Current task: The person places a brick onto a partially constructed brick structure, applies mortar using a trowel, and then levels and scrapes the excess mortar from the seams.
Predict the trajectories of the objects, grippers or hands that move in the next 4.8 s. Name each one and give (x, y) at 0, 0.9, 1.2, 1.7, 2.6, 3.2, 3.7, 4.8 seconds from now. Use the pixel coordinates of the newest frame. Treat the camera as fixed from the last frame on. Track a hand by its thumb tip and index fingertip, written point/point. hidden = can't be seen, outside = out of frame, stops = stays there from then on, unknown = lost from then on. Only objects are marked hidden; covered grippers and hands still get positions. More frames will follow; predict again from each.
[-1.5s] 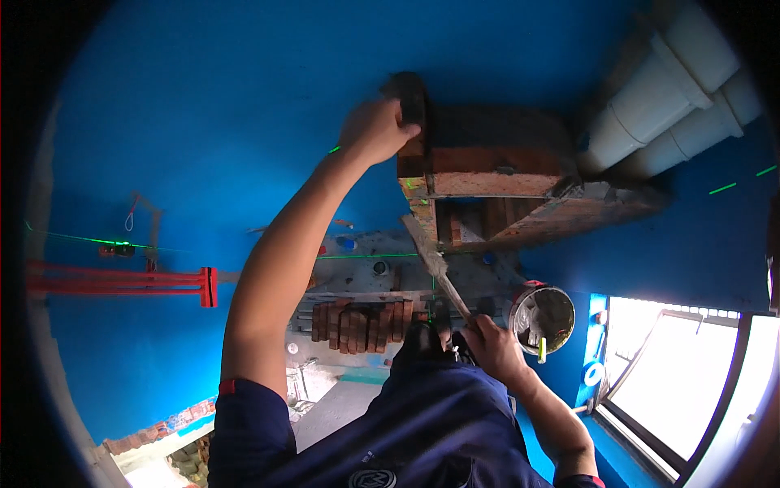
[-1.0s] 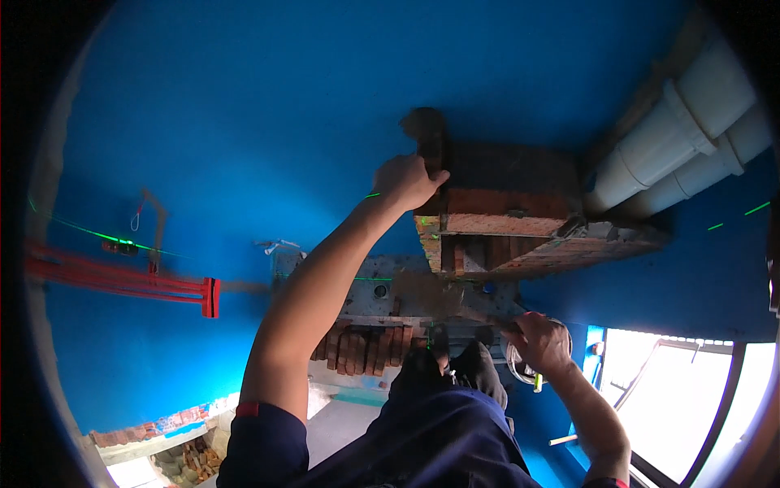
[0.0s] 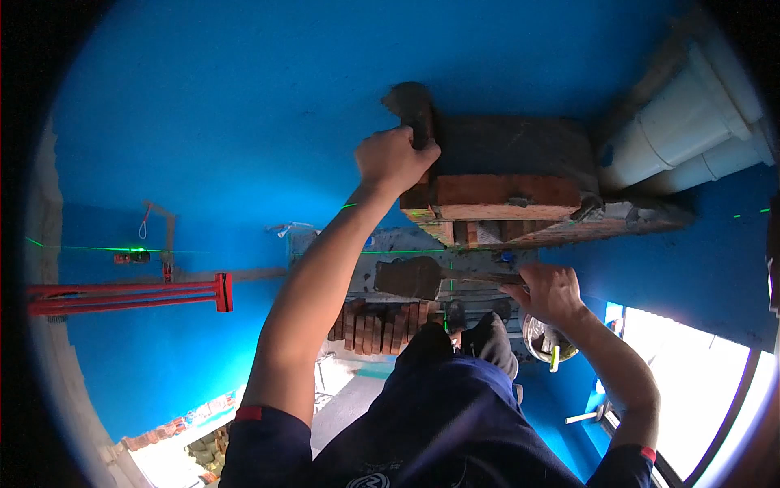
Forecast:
steel brick trowel: (441, 278) (437, 244) (432, 275) (435, 243) (432, 237) (436, 256) (552, 321) (500, 126)
left hand: (435, 146)/(408, 152) (434, 146)/(408, 156) (439, 143)/(410, 152) (443, 142)/(415, 152) (442, 144)/(412, 152) (440, 141)/(405, 151) (358, 280)/(364, 301) (441, 184)/(450, 193)
right hand: (505, 291)/(528, 282) (503, 257)/(525, 252) (502, 275)/(526, 268) (502, 261)/(522, 253) (494, 256)/(511, 240) (503, 272)/(517, 258) (575, 340)/(588, 345) (582, 120)/(577, 144)

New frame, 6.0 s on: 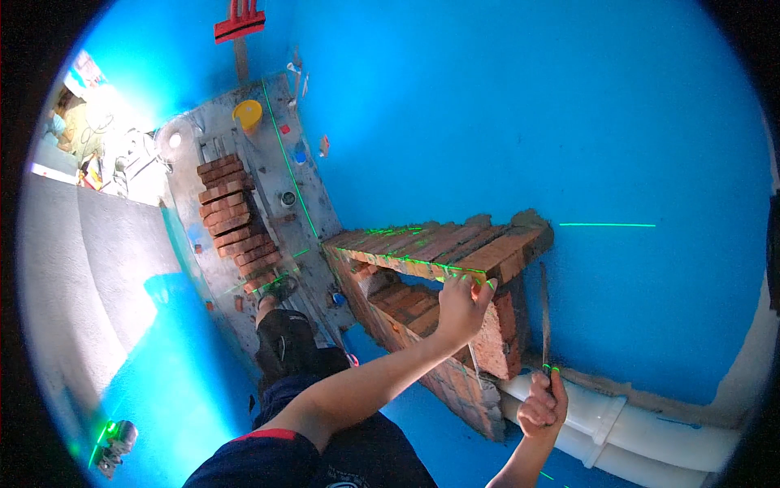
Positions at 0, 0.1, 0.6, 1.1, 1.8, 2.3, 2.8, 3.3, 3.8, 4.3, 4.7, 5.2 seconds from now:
steel brick trowel: (545, 315) (556, 338) (425, 373) (455, 334) (441, 350) (432, 381) (443, 367) (430, 376) (468, 397) (509, 345) (502, 338) (503, 362)
left hand: (493, 282)/(479, 285) (488, 279)/(471, 286) (477, 272)/(500, 270) (468, 275)/(499, 270) (475, 284)/(501, 269) (484, 304)/(504, 299) (481, 301)/(501, 296) (487, 307)/(507, 299) (516, 286)/(531, 235) (497, 289)/(508, 220) (497, 289)/(507, 222) (497, 278)/(510, 218)
right hand: (559, 372)/(550, 383) (558, 395)/(537, 406) (450, 424)/(461, 422) (475, 400)/(486, 396) (452, 412)/(455, 415) (419, 439)/(415, 442) (430, 421)/(429, 423) (408, 433)/(399, 436) (429, 457)/(406, 450) (458, 391)/(438, 387) (440, 384)/(432, 384) (439, 408)/(429, 408)

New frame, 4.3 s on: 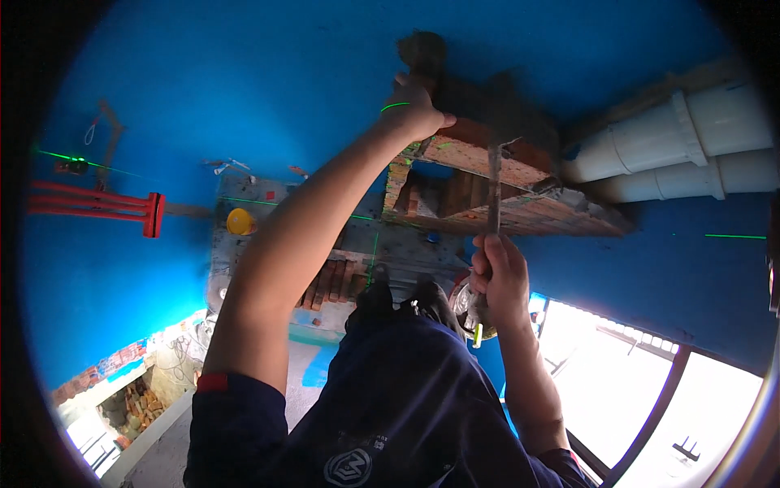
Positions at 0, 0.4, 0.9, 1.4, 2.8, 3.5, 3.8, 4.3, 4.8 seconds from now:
steel brick trowel: (496, 152) (489, 152) (517, 169) (491, 257) (328, 184) (368, 154) (356, 159) (459, 236) (463, 201)
left hand: (454, 120)/(396, 71) (451, 120)/(394, 74) (443, 113)/(395, 68) (358, 290)/(357, 286) (361, 322)/(366, 327) (346, 331)/(350, 339) (351, 328)/(355, 336) (369, 335)/(376, 343) (376, 331)/(381, 337)
right hand: (495, 235)/(478, 246) (481, 242)/(478, 246) (504, 262)/(502, 268) (518, 295)/(525, 292) (366, 233)/(380, 242) (373, 188)/(374, 202) (377, 206)/(385, 223) (494, 282)/(500, 287) (501, 236)/(507, 235)

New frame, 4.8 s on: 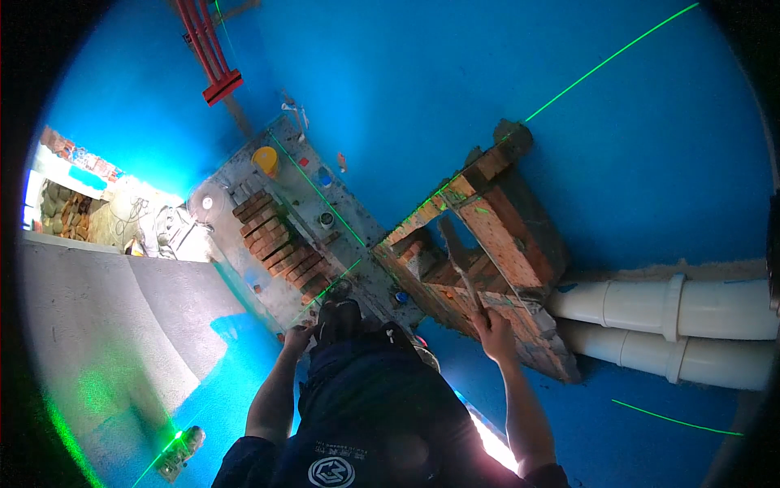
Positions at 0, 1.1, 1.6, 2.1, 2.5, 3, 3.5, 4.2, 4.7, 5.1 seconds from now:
steel brick trowel: (463, 271) (451, 273) (460, 261) (496, 305) (437, 349) (414, 358) (422, 391) (417, 398) (414, 395) (405, 404)
red clay brick: (277, 253) (277, 253) (277, 253) (277, 253) (277, 253) (277, 253) (277, 253) (283, 254) (310, 249) (322, 228)
left hand: (312, 326)/(311, 335) (292, 314)/(289, 323) (287, 313)/(285, 322) (283, 309)/(280, 317) (288, 337)/(288, 335) (282, 316)/(284, 314) (291, 273)/(285, 262) (288, 273)/(286, 261) (304, 266)/(300, 253) (298, 228)/(326, 234)
right hand: (474, 316)/(478, 320) (462, 313)/(473, 310) (475, 299)/(484, 296) (503, 339)/(510, 338) (438, 380)/(442, 387) (413, 388)/(417, 396) (410, 413)/(410, 419) (405, 408)/(406, 414) (400, 417)/(399, 426) (383, 432)/(386, 442)

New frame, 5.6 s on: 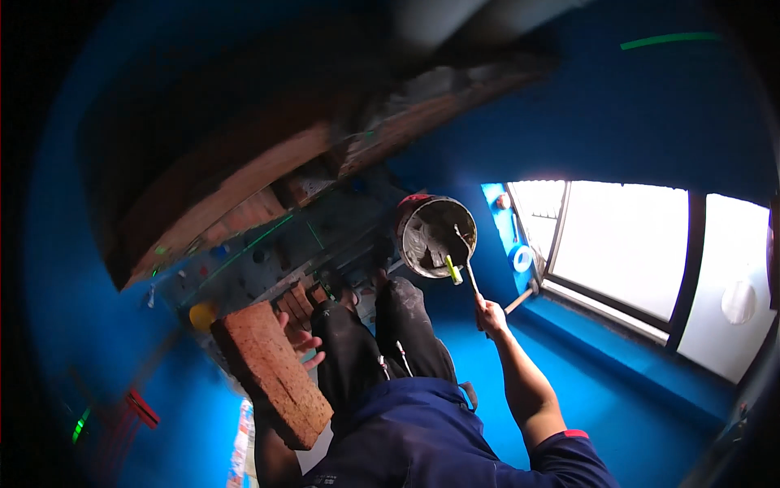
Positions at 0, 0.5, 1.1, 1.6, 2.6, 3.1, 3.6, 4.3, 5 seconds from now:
steel brick trowel: (468, 262) (433, 254) (424, 240) (434, 245) (470, 289) (480, 285) (491, 297) (492, 279) (493, 293)
red clay brick: (273, 373) (379, 295) (346, 289) (351, 283) (493, 250) (488, 246) (462, 260) (584, 231) (419, 71)
left hand: (260, 329)/(291, 315) (328, 312)/(392, 279) (329, 279)/(348, 279) (336, 278)/(338, 273) (451, 221)/(474, 215) (440, 219)/(466, 214) (424, 225)/(432, 226) (548, 222)/(513, 150) (402, 85)/(411, 24)
right hand: (477, 295)/(477, 315) (441, 271)/(448, 268) (433, 250)/(436, 259) (456, 258)/(465, 272) (454, 344)/(469, 332) (474, 340)/(489, 328) (527, 343)/(535, 330) (481, 328)/(479, 321) (475, 344)/(472, 341)

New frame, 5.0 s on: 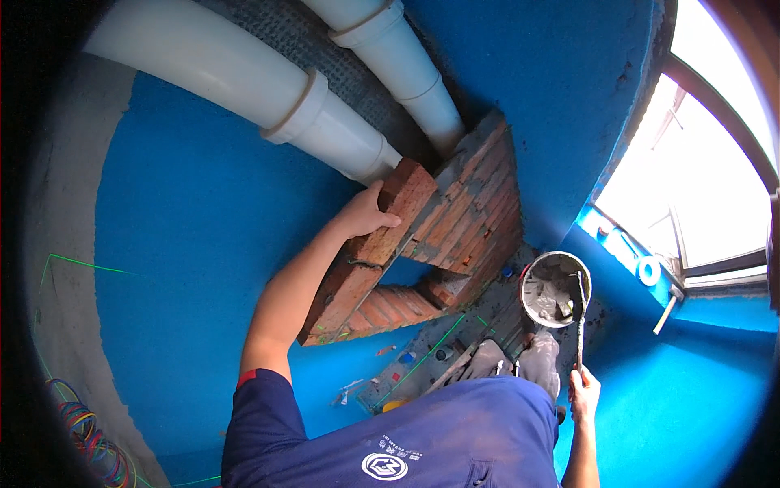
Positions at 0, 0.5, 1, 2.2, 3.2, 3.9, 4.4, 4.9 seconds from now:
steel brick trowel: (581, 320) (573, 318) (528, 305) (441, 281) (416, 307) (543, 302) (519, 288) (440, 284)
right hand: (573, 372)/(572, 370) (566, 369)/(564, 366) (536, 366)/(536, 357) (460, 330)/(461, 337) (445, 356)/(450, 360) (545, 349)/(546, 357) (517, 331)/(518, 342) (448, 332)/(449, 356)

